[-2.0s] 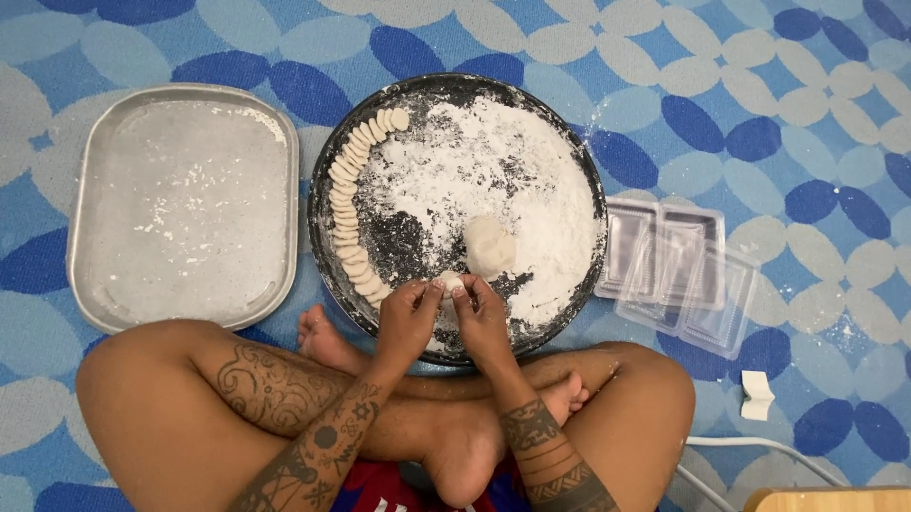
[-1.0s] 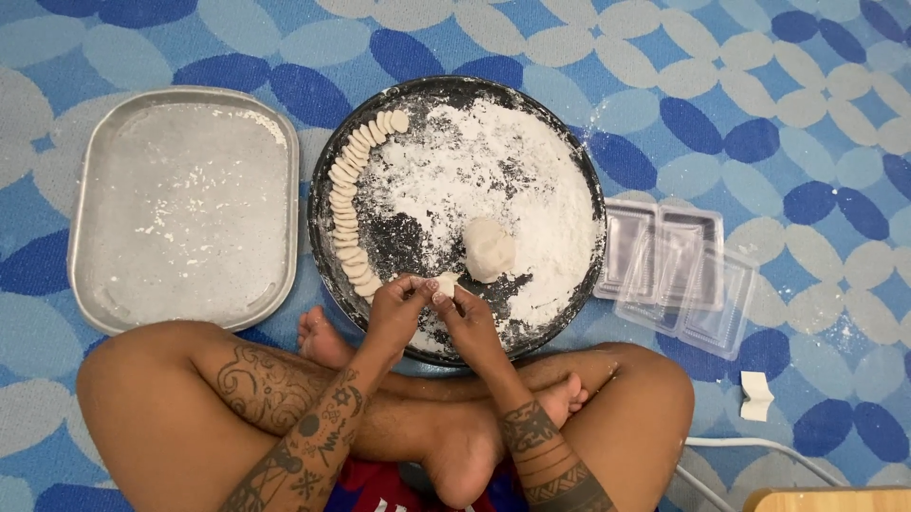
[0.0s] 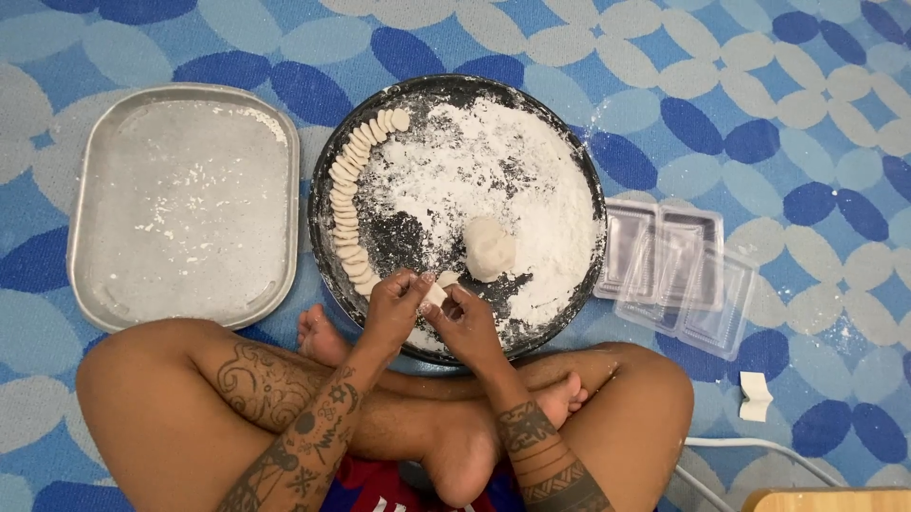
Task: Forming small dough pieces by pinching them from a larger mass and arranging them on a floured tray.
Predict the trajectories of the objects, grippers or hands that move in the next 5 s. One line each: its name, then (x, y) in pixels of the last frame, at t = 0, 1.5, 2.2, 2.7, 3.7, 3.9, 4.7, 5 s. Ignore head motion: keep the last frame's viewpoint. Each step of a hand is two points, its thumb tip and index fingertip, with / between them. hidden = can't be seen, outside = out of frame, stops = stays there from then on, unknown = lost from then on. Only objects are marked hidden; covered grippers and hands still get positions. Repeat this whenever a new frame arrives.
small flattened dough piece: (434, 296) (443, 288) (415, 134) (411, 129) (404, 119) stops
medium dough lump: (448, 279) (448, 279) (448, 279) (448, 279) (448, 293) (449, 292) (461, 307) (459, 302)
left hand: (429, 271)/(422, 300) (442, 291)/(442, 281) (407, 152)/(412, 149) (396, 125)/(405, 120) (427, 286)/(429, 267) (443, 292)/(430, 265) (453, 293)/(453, 279) (448, 285)/(445, 280)
right hand: (424, 308)/(438, 313) (445, 292)/(447, 289) (435, 297)/(437, 292) (433, 290)/(435, 290) (443, 313)/(458, 289) (441, 310)/(452, 286) (451, 309)/(440, 296) (448, 300)/(443, 292)

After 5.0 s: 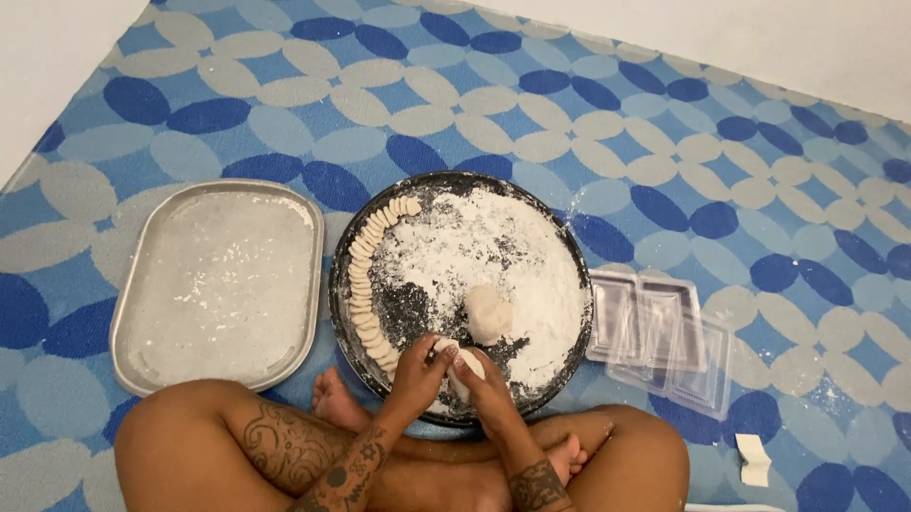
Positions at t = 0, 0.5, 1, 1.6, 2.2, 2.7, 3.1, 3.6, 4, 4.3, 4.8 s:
medium dough lump: (463, 363) (453, 360) (472, 346) (457, 342) (457, 343) (461, 344) (463, 348) (455, 341) (461, 343) (460, 345) (461, 337)
left hand: (453, 346)/(450, 342) (439, 340)/(432, 344) (445, 328)/(451, 343) (449, 340)/(443, 339) (444, 339)/(439, 341) (448, 343)/(447, 338) (440, 345)/(440, 340) (437, 341)/(435, 339) (448, 341)/(445, 343) (453, 340)/(452, 343) (447, 347)/(445, 338)
right hand: (453, 360)/(448, 353) (442, 370)/(449, 351) (457, 355)/(460, 339) (449, 353)/(446, 357) (448, 359)/(444, 349) (454, 354)/(454, 348) (457, 361)/(448, 350) (452, 363)/(440, 348) (442, 360)/(454, 348) (450, 359)/(455, 352) (468, 356)/(465, 356)

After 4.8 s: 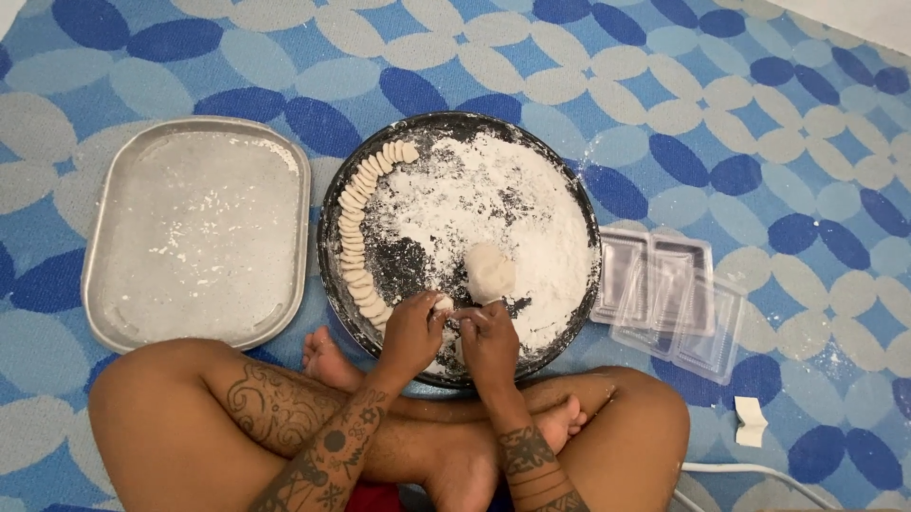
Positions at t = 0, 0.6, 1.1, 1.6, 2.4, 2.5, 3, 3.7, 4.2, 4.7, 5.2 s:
small flattened dough piece: (443, 303) (453, 298) (459, 302) (457, 308) (461, 312) (462, 314) (456, 307) stops
left hand: (444, 307)/(443, 297) (449, 310)/(449, 294) (453, 316)/(449, 296) (459, 325)/(454, 297) (460, 321)/(458, 299) (462, 321)/(459, 301) (450, 305)/(453, 303) (455, 309)/(455, 299) (454, 302)/(450, 296) (453, 305)/(455, 312) (456, 309)/(456, 303)
right hand: (466, 317)/(463, 316) (466, 318)/(464, 296) (470, 308)/(468, 295) (464, 315)/(461, 295) (470, 304)/(459, 306) (476, 302)/(460, 308) (464, 305)/(464, 305) (473, 301)/(469, 306) (467, 310)/(461, 301) stops

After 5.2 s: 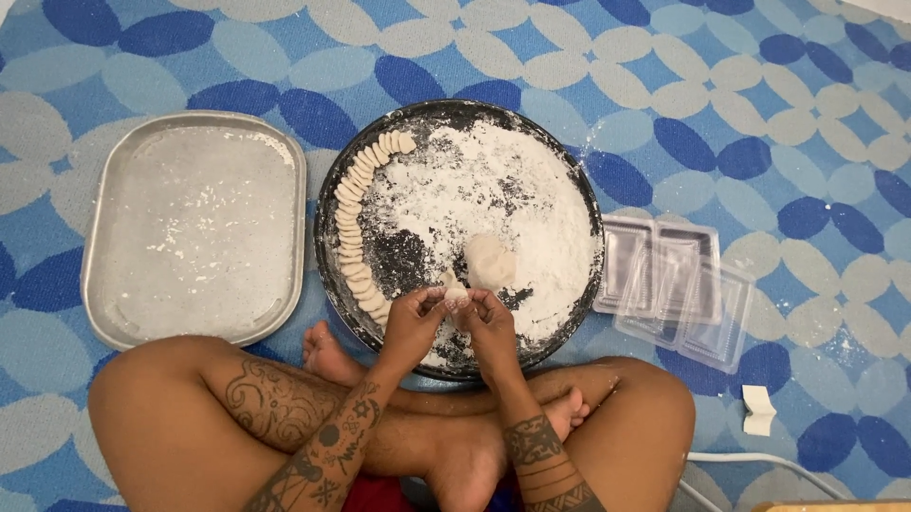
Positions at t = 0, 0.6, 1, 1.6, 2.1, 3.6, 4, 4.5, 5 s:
small flattened dough piece: (455, 296) (454, 295) (448, 291) (459, 298) (458, 302) (454, 301) (458, 299) (426, 265) (420, 192)
left hand: (455, 301)/(454, 294) (451, 304)/(435, 279) (440, 295)/(437, 280) (459, 303)/(453, 297) (457, 312)/(459, 317) (448, 296)/(451, 301) (450, 297)/(452, 306) (422, 270)/(420, 266) (415, 188)/(419, 183)
right hand: (463, 298)/(460, 293) (463, 298)/(452, 300) (474, 296)/(465, 293) (476, 294)/(468, 300) (466, 296)/(458, 307) (469, 299)/(452, 308) (480, 293)/(461, 305) (449, 312)/(454, 308) (449, 304)/(455, 308)

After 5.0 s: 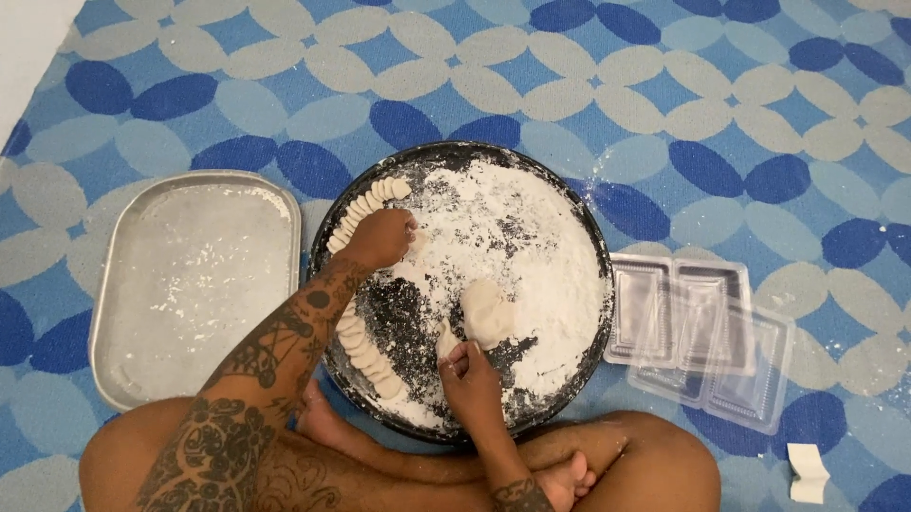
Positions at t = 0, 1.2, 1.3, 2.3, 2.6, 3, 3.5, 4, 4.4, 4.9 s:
medium dough lump: (448, 343) (449, 342) (448, 345) (441, 376) (448, 371) (436, 367) (436, 373) (436, 392) (448, 394) (447, 374)
small flattened dough piece: (416, 239) (407, 185) stops
small dough pinch: hidden hidden hidden hidden hidden hidden (418, 339) (405, 335) (393, 332) (422, 340)
left hand: (410, 236)/(414, 230) (387, 218)/(394, 195) (382, 235)/(382, 213) (441, 364)/(427, 337) (440, 353)/(449, 345) (441, 338)/(441, 374) (431, 341)/(421, 379) (413, 335)/(413, 377) (395, 331)/(418, 344) (424, 346)/(443, 364)
right hand: (443, 362)/(449, 367) (436, 365)/(460, 353) (435, 366)/(459, 353) (433, 393)/(446, 357) (459, 360)/(450, 351) (436, 359)/(432, 355) (441, 380)/(438, 372) (431, 389)/(438, 380) (447, 397)/(453, 389) (437, 384)/(459, 359)

